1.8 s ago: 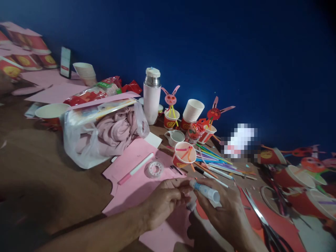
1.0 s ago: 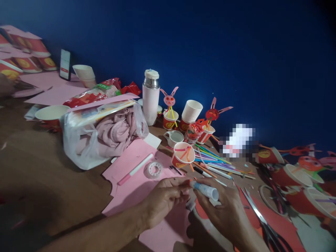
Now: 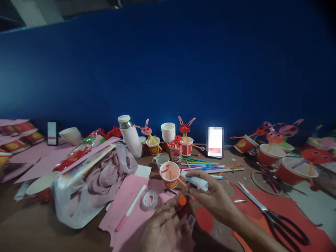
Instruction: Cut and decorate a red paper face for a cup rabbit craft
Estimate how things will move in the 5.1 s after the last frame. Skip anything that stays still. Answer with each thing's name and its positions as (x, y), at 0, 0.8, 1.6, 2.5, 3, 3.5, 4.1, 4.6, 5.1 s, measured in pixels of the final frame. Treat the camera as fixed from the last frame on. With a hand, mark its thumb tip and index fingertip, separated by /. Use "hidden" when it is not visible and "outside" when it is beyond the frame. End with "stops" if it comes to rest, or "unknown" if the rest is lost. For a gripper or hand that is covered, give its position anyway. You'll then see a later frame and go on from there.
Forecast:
white and blue glue stick: (197, 183) (196, 179) (193, 197) (191, 199) (191, 196) (199, 190) (196, 190) (193, 199) (200, 189)
small orange paper circle: hidden hidden hidden hidden hidden hidden hidden (183, 210) (181, 217)
left hand: (175, 210)/(178, 198) (167, 216)/(168, 201) (159, 220)/(162, 222) (159, 216)/(163, 217) (158, 219)/(162, 218) (159, 218)/(162, 218) (172, 212)/(177, 211) (181, 211)/(180, 216) (174, 219)/(176, 223)
right hand: (191, 188)/(185, 177) (194, 185)/(185, 175) (191, 199)/(184, 193) (190, 197)/(183, 193) (189, 198)/(183, 192) (194, 191)/(191, 184) (189, 191)/(191, 187) (186, 202)/(186, 196) (194, 191)/(191, 184)

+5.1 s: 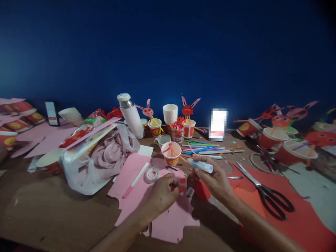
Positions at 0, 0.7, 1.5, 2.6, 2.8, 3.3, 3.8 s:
white and blue glue stick: (201, 166) (202, 165) (202, 165) (208, 160) (216, 157) (218, 162) (207, 179)
clear glue cap: (191, 193) (191, 193) (191, 193) (191, 193) (191, 193) (191, 183) (191, 174)
left hand: (175, 190)/(178, 193) (175, 186)/(179, 192) (173, 186)/(178, 191) (172, 177)/(177, 184) (177, 181)/(175, 193) (190, 197)/(194, 189) (197, 181)/(194, 178)
right hand: (196, 167)/(193, 161) (197, 167)/(193, 161) (196, 168)/(193, 162) (203, 162)/(199, 157) (213, 157)/(206, 153) (217, 161)/(210, 159) (210, 183)/(204, 178)

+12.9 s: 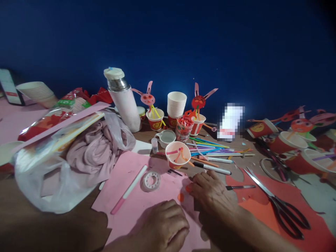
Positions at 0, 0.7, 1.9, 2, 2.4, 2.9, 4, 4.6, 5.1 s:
small orange paper circle: (188, 188) (188, 188) (205, 211) (210, 209) (219, 210) (223, 195) (207, 196) (207, 196) hidden
round red paper face: hidden hidden (217, 205) (217, 204) (215, 201) (215, 200) (206, 199) stops
left hand: (186, 229)/(192, 238) (183, 224)/(186, 232) (202, 208)/(199, 217) (208, 206)/(205, 215) (222, 208)/(216, 217) (209, 208)/(211, 199) (220, 246)/(213, 215) (221, 244)/(213, 217) (221, 243)/(212, 218)
right hand: (191, 192)/(193, 193) (192, 195)/(193, 196) (219, 198)/(212, 204) (225, 197)/(218, 203) (224, 207)/(224, 215) (227, 193)/(229, 201) (215, 197)/(213, 204) stops

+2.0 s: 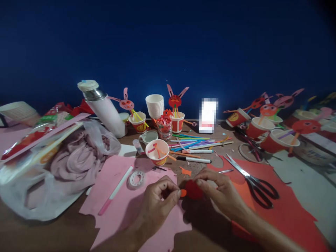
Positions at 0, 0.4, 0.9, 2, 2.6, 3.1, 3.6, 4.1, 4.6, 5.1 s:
small orange paper circle: (183, 193) (191, 193) (198, 180) (189, 185) (189, 185) hidden hidden hidden (190, 185) (190, 185)
left hand: (180, 191)/(178, 199) (191, 190)/(187, 199) (183, 193)/(187, 186) (198, 226)/(194, 201) (198, 224)/(195, 203) (199, 223)/(194, 204) (199, 223)/(194, 204) (197, 221)/(194, 203) (196, 219)/(194, 203) (195, 217)/(194, 203)
right hand: (196, 181)/(191, 187) (197, 190)/(197, 197) (201, 178)/(203, 185) (195, 185)/(195, 191) (196, 185)/(196, 190) (197, 185)/(197, 191) (196, 185)/(196, 190) (198, 182)/(198, 188) (208, 186)/(200, 184) (197, 199)/(192, 192)

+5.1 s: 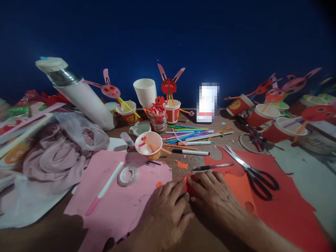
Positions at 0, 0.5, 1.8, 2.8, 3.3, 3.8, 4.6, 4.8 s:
left hand: (191, 212)/(190, 197) (190, 214)/(189, 190) (144, 199)/(150, 203) (139, 200)/(143, 207) (141, 198)/(147, 202) (144, 200)/(147, 204) (145, 199)/(150, 198) (145, 199)/(148, 202)
right hand: (193, 193)/(188, 186) (191, 198)/(189, 188) (185, 196)/(191, 202) (157, 190)/(164, 188) (157, 186)/(165, 186) (165, 182)/(165, 186) (161, 184)/(164, 188) (165, 184)/(165, 189)

